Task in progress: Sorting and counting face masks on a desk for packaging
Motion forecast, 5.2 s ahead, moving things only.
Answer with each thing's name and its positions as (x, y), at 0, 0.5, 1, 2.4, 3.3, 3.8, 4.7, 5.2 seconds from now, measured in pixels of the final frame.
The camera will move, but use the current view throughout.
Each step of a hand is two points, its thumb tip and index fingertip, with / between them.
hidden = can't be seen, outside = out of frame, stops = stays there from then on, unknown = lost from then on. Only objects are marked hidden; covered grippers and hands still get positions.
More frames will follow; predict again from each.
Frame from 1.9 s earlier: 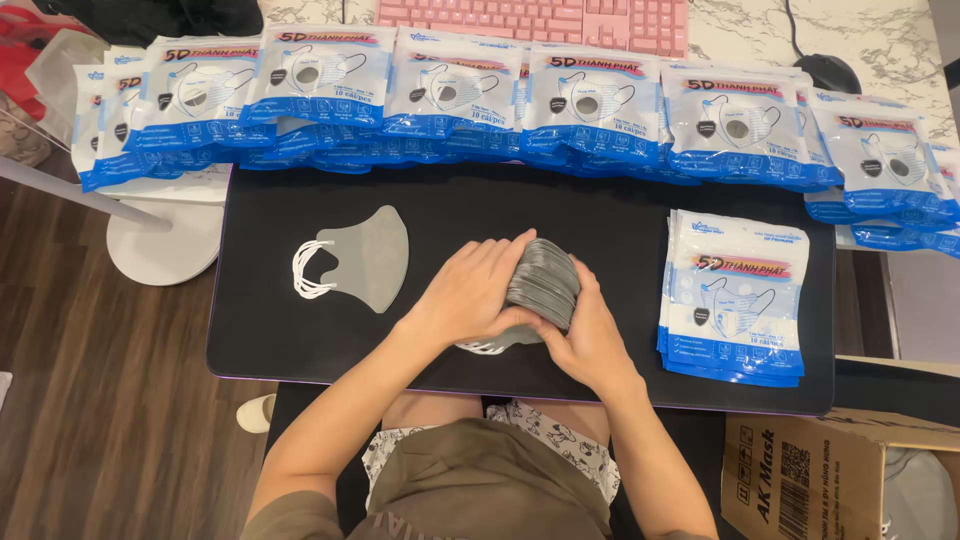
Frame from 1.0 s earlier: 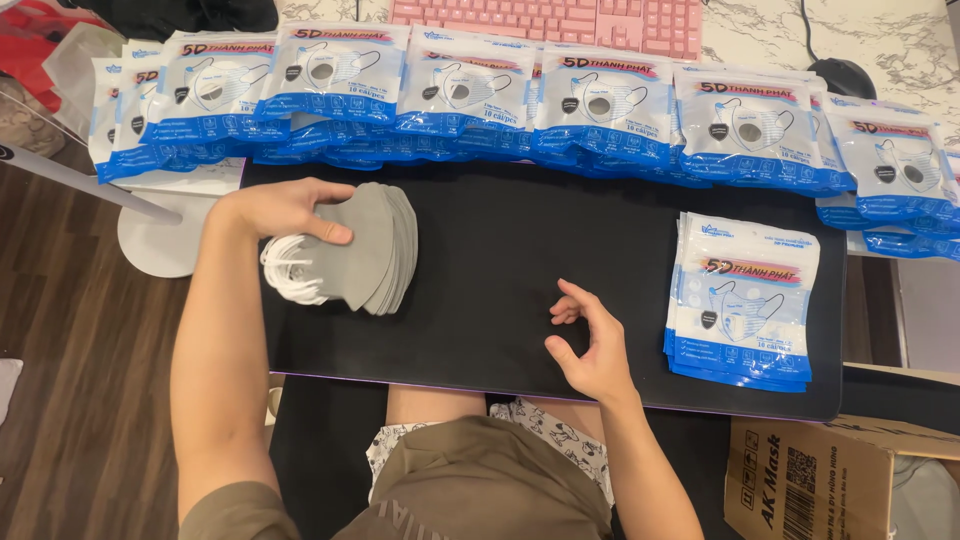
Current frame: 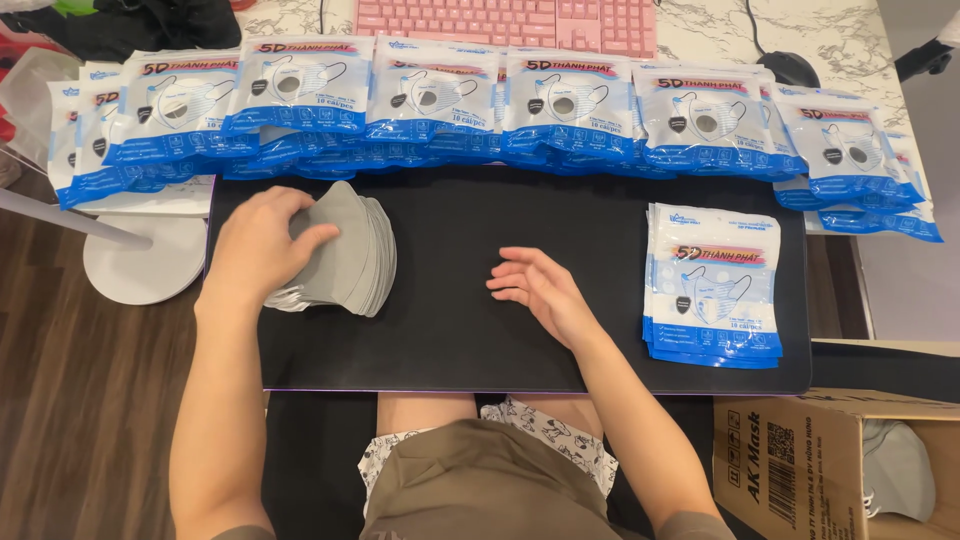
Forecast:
gray face mask: (333, 249) (463, 294) (504, 278) (503, 303) (510, 229) (512, 246) (507, 258) hidden
gray face mask: hidden hidden (303, 261) (303, 261) (303, 261) (303, 261) (418, 260) (513, 253)
left hand: (338, 230)/(311, 206) (456, 267)/(457, 251) (544, 510)/(575, 495) outside/(577, 519) (337, 185)/(326, 155) (346, 218)/(328, 201) (419, 234)/(424, 228) (511, 223)/(509, 218)
right hand: (529, 266)/(501, 253) (573, 245)/(504, 247) (521, 275)/(508, 264) (519, 305)/(504, 286) (525, 218)/(508, 201) (523, 232)/(505, 214) (516, 239)/(500, 229) (529, 243)/(511, 230)

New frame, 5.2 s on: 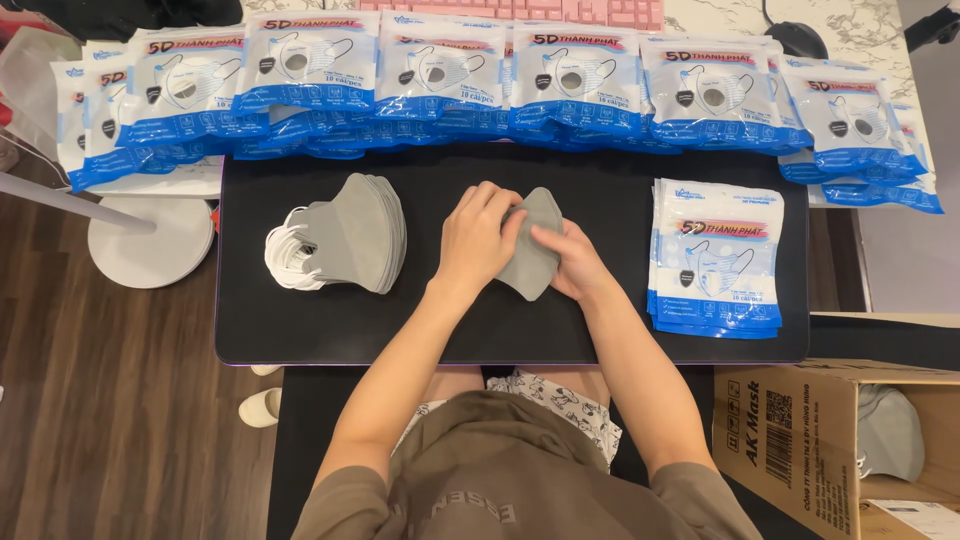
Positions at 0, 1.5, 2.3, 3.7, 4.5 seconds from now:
gray face mask: (345, 234) (345, 234) (345, 234) (353, 229) (528, 238)
left hand: (520, 212)/(518, 207) (347, 198)/(347, 183) (346, 203)/(337, 184) (320, 199)/(326, 200) (522, 202)/(519, 199)
right hand: (536, 230)/(518, 218) (526, 222)/(517, 209) (526, 218)/(516, 208) (528, 225)/(512, 199) (539, 222)/(517, 208)

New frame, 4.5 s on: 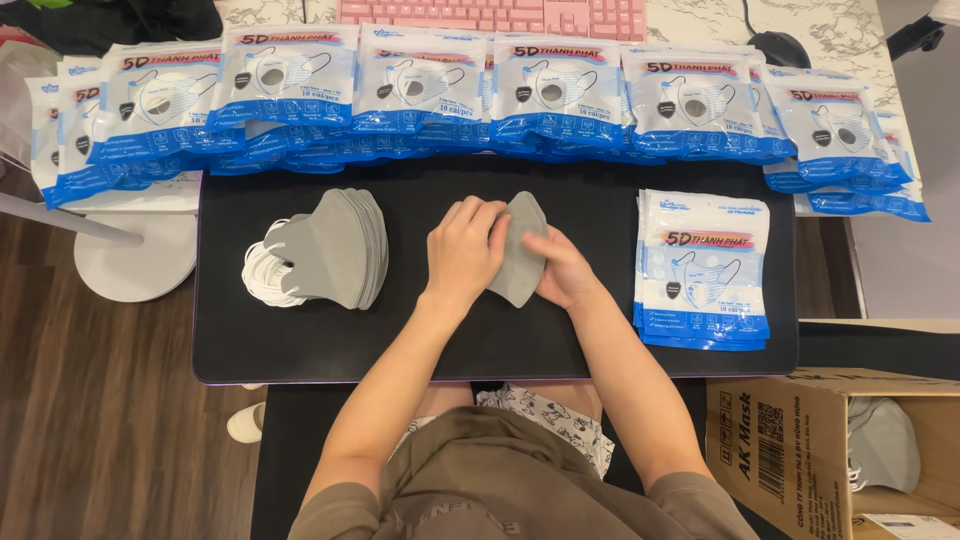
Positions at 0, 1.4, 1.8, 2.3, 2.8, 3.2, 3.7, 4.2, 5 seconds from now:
gray face mask: (326, 249) (326, 249) (326, 249) (326, 249) (326, 249) (335, 246) (492, 264) (514, 249) (507, 249)
left hand: (505, 215)/(502, 212) (314, 209)/(317, 193) (333, 214)/(328, 194) (329, 213)/(318, 196) (326, 212)/(315, 205) (316, 211)/(309, 218) (490, 237)/(486, 210) (508, 220)/(508, 206) (477, 230)/(468, 205)

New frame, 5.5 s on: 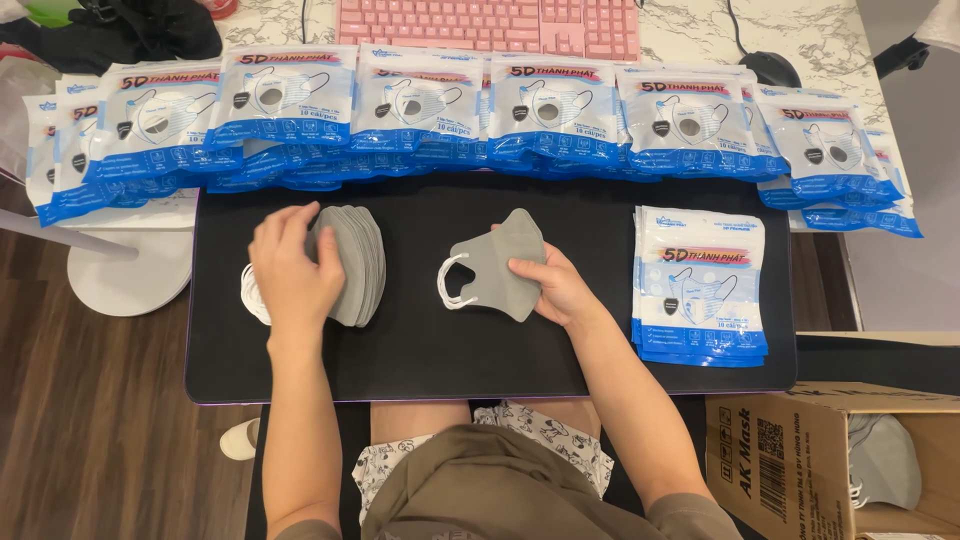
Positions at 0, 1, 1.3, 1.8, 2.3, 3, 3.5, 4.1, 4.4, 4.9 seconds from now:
gray face mask: (499, 266) (497, 265) (497, 265) (498, 264) (520, 252) hidden hidden hidden hidden hidden
gray face mask: (336, 266) (336, 266) (336, 266) (322, 254) (469, 275) (511, 265) (510, 266) (506, 267) (500, 266) (497, 264)
left hand: (326, 229)/(317, 210) (330, 230)/(317, 221) (327, 230)/(316, 225) (293, 216)/(284, 221) (451, 240)/(450, 223) (502, 226)/(499, 224) (502, 227)/(501, 225) (480, 232)/(473, 220) (371, 217)/(362, 206) (320, 230)/(315, 214)

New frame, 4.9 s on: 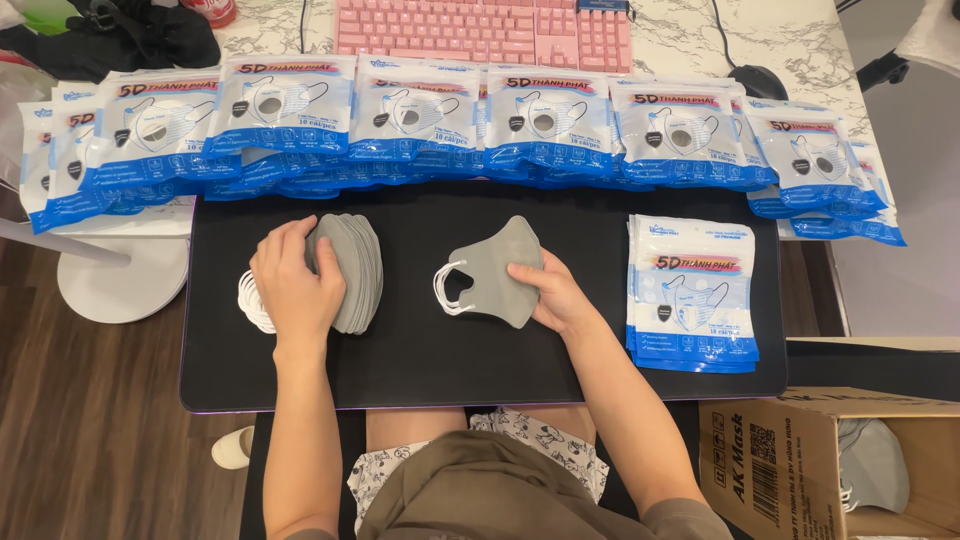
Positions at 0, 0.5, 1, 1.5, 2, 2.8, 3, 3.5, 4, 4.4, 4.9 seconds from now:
gray face mask: (497, 273) (496, 274) (496, 274) (496, 281) (495, 277) (519, 263) hidden hidden hidden hidden hidden
gray face mask: (333, 273) (333, 273) (333, 273) (333, 273) (334, 269) (476, 287) (501, 281) (511, 274) (510, 275) (506, 274) (499, 273)
left hand: (320, 239)/(315, 222) (323, 238)/(316, 225) (323, 240)/(314, 231) (321, 240)/(312, 230) (312, 239)/(306, 231) (463, 256)/(462, 243) (497, 249)/(495, 238) (499, 242)/(498, 233) (501, 245)/(497, 236) (463, 249)/(452, 229) (302, 232)/(305, 216)

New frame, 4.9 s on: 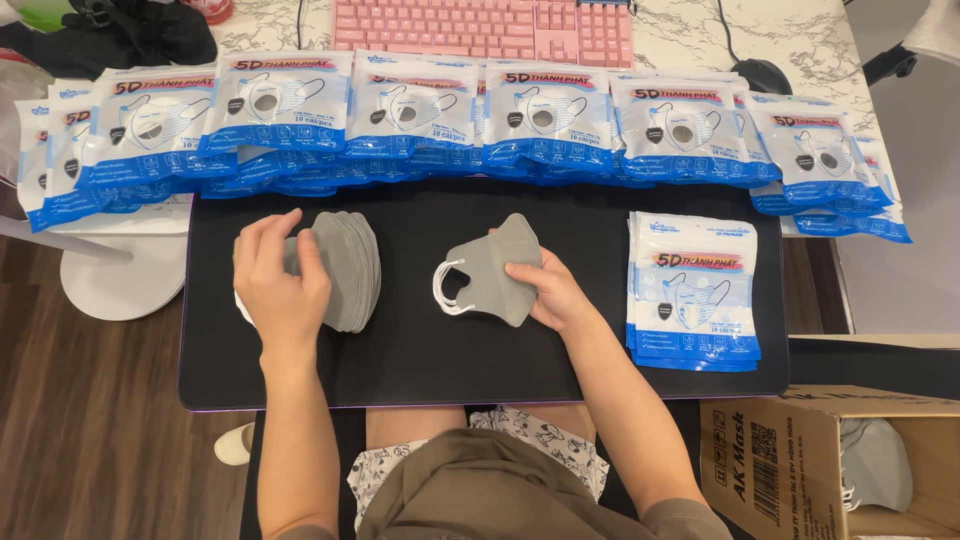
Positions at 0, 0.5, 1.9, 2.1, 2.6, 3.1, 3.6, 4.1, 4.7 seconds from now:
gray face mask: (331, 272) (331, 272) (323, 265) (364, 271) (498, 280) (508, 273) (509, 269) (498, 270) (493, 271)
left hand: (298, 229)/(301, 214) (315, 239)/(316, 225) (280, 233)/(281, 243) (324, 247)/(320, 258) (488, 255)/(490, 241) (495, 246)/(492, 235) (494, 244)/(491, 234) (449, 249)/(444, 231) (318, 238)/(320, 221)

